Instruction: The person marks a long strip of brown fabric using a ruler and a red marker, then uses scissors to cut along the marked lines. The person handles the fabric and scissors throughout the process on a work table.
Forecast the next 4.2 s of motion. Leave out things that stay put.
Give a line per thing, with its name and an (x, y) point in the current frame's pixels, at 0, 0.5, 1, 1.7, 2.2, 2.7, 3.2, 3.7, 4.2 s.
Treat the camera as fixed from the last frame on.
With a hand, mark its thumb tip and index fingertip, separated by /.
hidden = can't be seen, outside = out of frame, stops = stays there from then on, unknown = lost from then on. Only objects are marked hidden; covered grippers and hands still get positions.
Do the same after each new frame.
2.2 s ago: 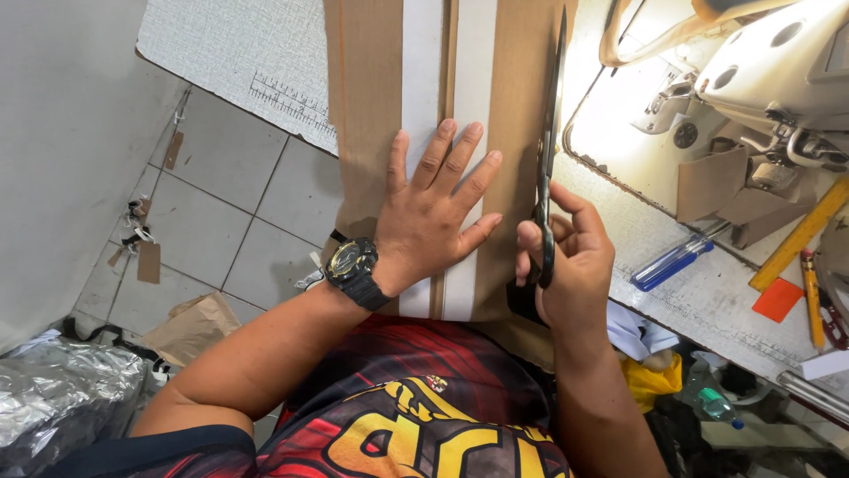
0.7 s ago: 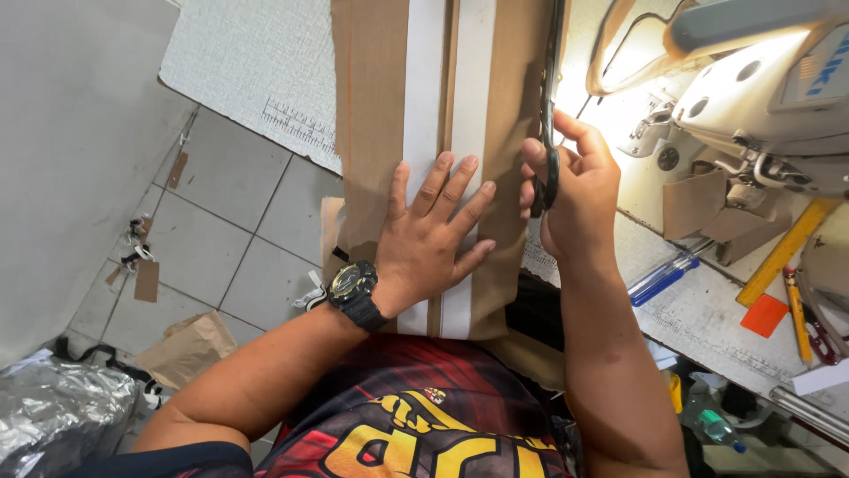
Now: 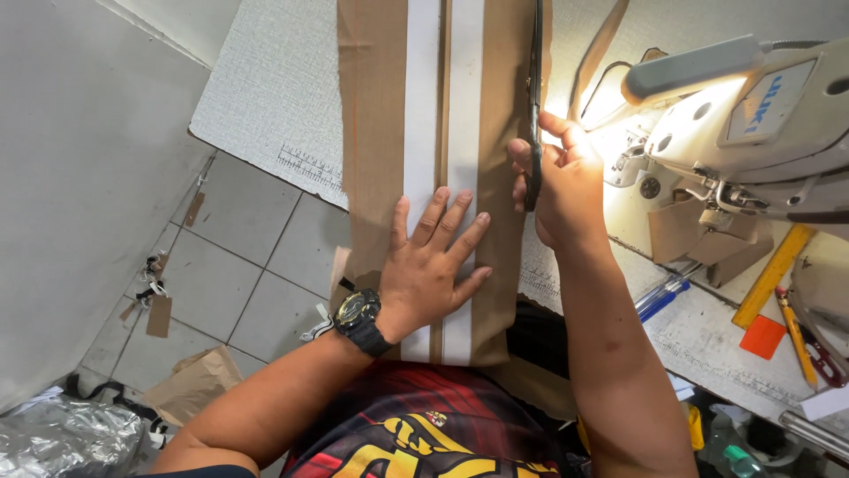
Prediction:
black tailor's scissors: (535, 100) (536, 70) (538, 41) (536, 44) (533, 130) (487, 283) (549, 253) (580, 174) (548, 206)
brown fabric panel with white strips: (444, 153) (444, 145) (443, 141) (401, 108) (371, 87) (368, 22) (376, 63) (341, 79) (398, 33)
thin brown fabric offcut: hidden (544, 39) (544, 39) (548, 20) (556, 41) (507, 290) hidden hidden hidden
left hand: (490, 270)/(488, 216) (490, 270)/(488, 216) (489, 268)/(486, 220) (459, 212)/(452, 157) (414, 106)/(366, 45) (410, 90)/(384, 19) (388, 90)/(343, 26) (358, 129)/(314, 68) (432, 67)/(405, 3)
right hand: (515, 141)/(540, 122) (516, 113)/(540, 96) (522, 86)/(538, 67) (514, 88)/(534, 68) (527, 213)/(543, 160) (519, 358)/(513, 308) (545, 337)/(556, 283) (550, 239)/(574, 202) (533, 278)/(548, 231)

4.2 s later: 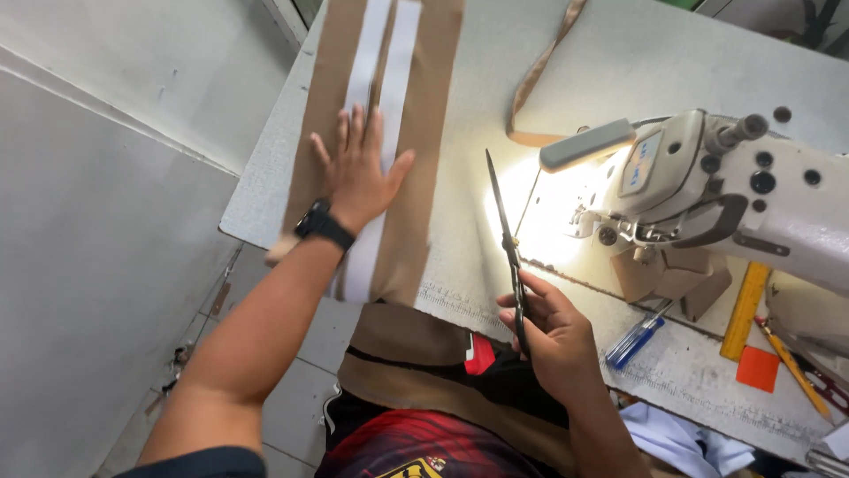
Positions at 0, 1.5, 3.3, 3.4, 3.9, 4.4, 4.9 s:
black tailor's scissors: (512, 252) (521, 368) (507, 350) (510, 353) (509, 352) (509, 349) (504, 340)
brown fabric panel with white strips: (378, 133) hidden hidden (414, 223) (412, 229) stops
right hand: (508, 316)/(517, 274) (524, 444)/(530, 393) (503, 417)/(515, 369) (504, 423)/(518, 375) (505, 424)/(519, 376) (504, 421)/(518, 373) (501, 407)/(513, 361)

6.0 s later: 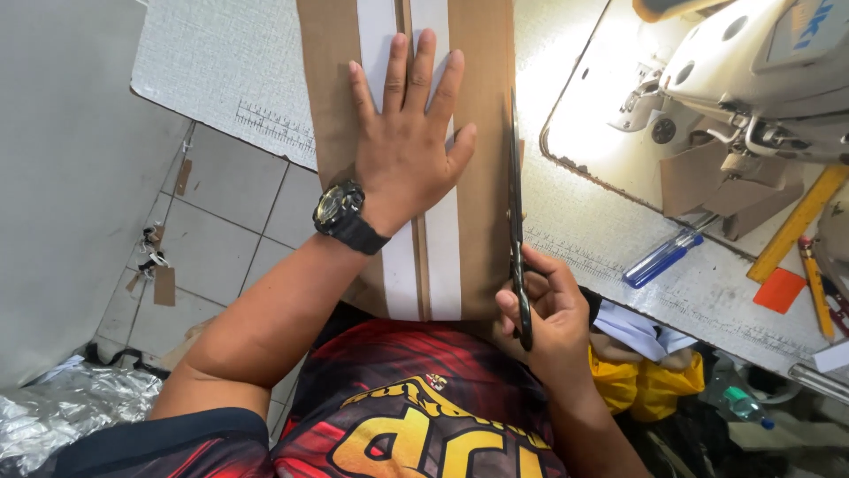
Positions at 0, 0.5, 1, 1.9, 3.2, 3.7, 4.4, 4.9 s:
black tailor's scissors: (516, 223) (515, 211) (514, 197) (509, 157) (504, 97) (507, 57) (514, 12) outside
left hand: (472, 126)/(460, 55) (473, 154)/(461, 85) (474, 171)/(461, 103) (474, 194)/(460, 128) (472, 211)/(459, 147) (469, 218)/(458, 151) (470, 220)/(459, 153) (467, 225)/(458, 158)
right hand: (502, 297)/(519, 251) (500, 284)/(520, 238) (499, 273)/(517, 229) (492, 228)/(514, 190) (481, 158)/(511, 122) (484, 117)/(515, 85) (488, 71)/(520, 44) (497, 42)/(528, 16)

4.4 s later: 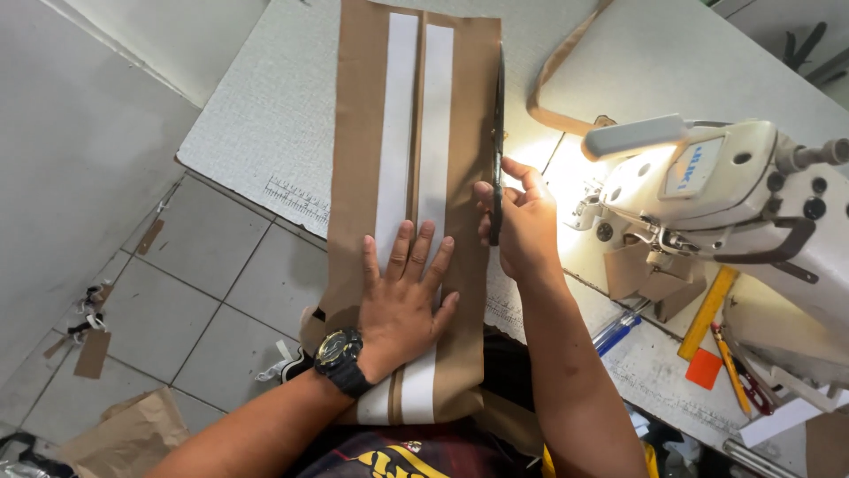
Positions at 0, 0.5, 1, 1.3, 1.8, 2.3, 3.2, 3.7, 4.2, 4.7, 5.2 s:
black tailor's scissors: (497, 143) (501, 125) (506, 120) (496, 172) (503, 248) (497, 288) (490, 285) (490, 234) (490, 230) (493, 241) (504, 253)
brown fabric panel with white strips: (414, 206) (412, 211) (391, 197) (375, 126) (388, 116) (399, 93) (424, 95) (435, 115) (441, 106) (445, 104) (448, 93)
left hand: (456, 295)/(451, 239) (454, 299)/(450, 243) (438, 263)/(431, 205) (425, 128)/(410, 74) (433, 193)/(413, 126) (449, 164)/(418, 90) (461, 201)/(446, 121) (469, 214)/(450, 186) (462, 180)/(462, 115) (472, 188)/(463, 110) (476, 179)/(468, 101)
right hand: (478, 180)/(500, 164) (485, 161)/(506, 146) (503, 165)/(512, 139) (486, 233)/(500, 194) (495, 318)/(507, 273) (491, 363)/(504, 311) (479, 356)/(495, 304) (493, 307)/(499, 259) (490, 305)/(494, 257) (492, 318)/(501, 271) (501, 330)/(510, 283)

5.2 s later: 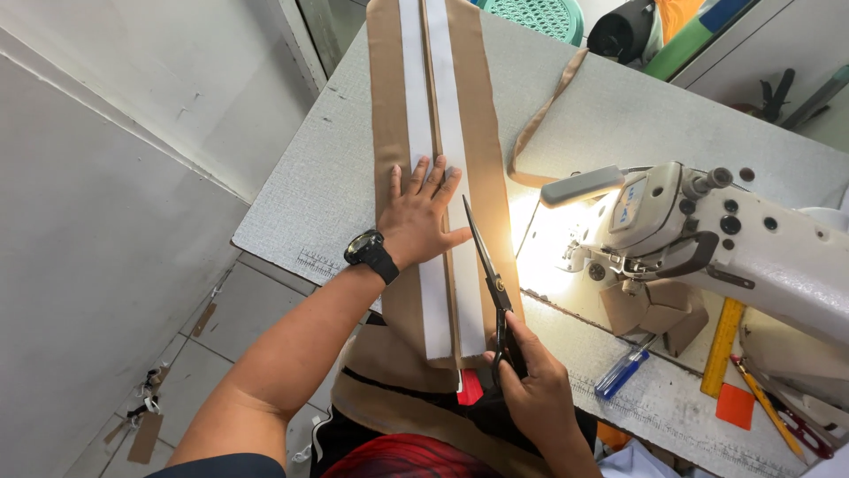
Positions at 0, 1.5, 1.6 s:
black tailor's scissors: (499, 289) (508, 392) (508, 392)
brown fabric panel with white strips: (439, 166) hidden (433, 139)
right hand: (504, 361)/(507, 316) outside/(529, 423) outside/(527, 422)

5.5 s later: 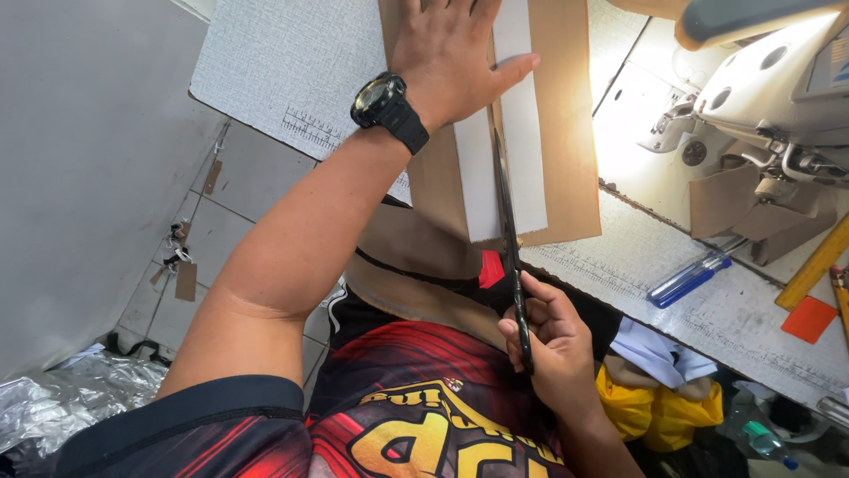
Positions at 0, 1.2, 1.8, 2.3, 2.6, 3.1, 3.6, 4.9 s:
black tailor's scissors: (512, 250) (516, 253) (514, 250) (516, 250) (520, 267) (517, 256) (517, 250) (521, 245)
brown fabric panel with white strips: (491, 86) (500, 113) (497, 125) (501, 124) stops
left hand: (531, 61)/outside (496, 66)/(499, 4) (496, 94)/(500, 43) (495, 121)/(506, 79) (485, 89)/(502, 42) (484, 112)/(498, 74) (487, 138)/(495, 95) (489, 133)/(501, 99)
right hand: (504, 325)/(521, 276) (510, 329)/(523, 280) (509, 325)/(521, 278) (509, 325)/(523, 277) (514, 340)/(528, 289) (510, 329)/(524, 280) (509, 322)/(523, 275) (512, 320)/(528, 272)

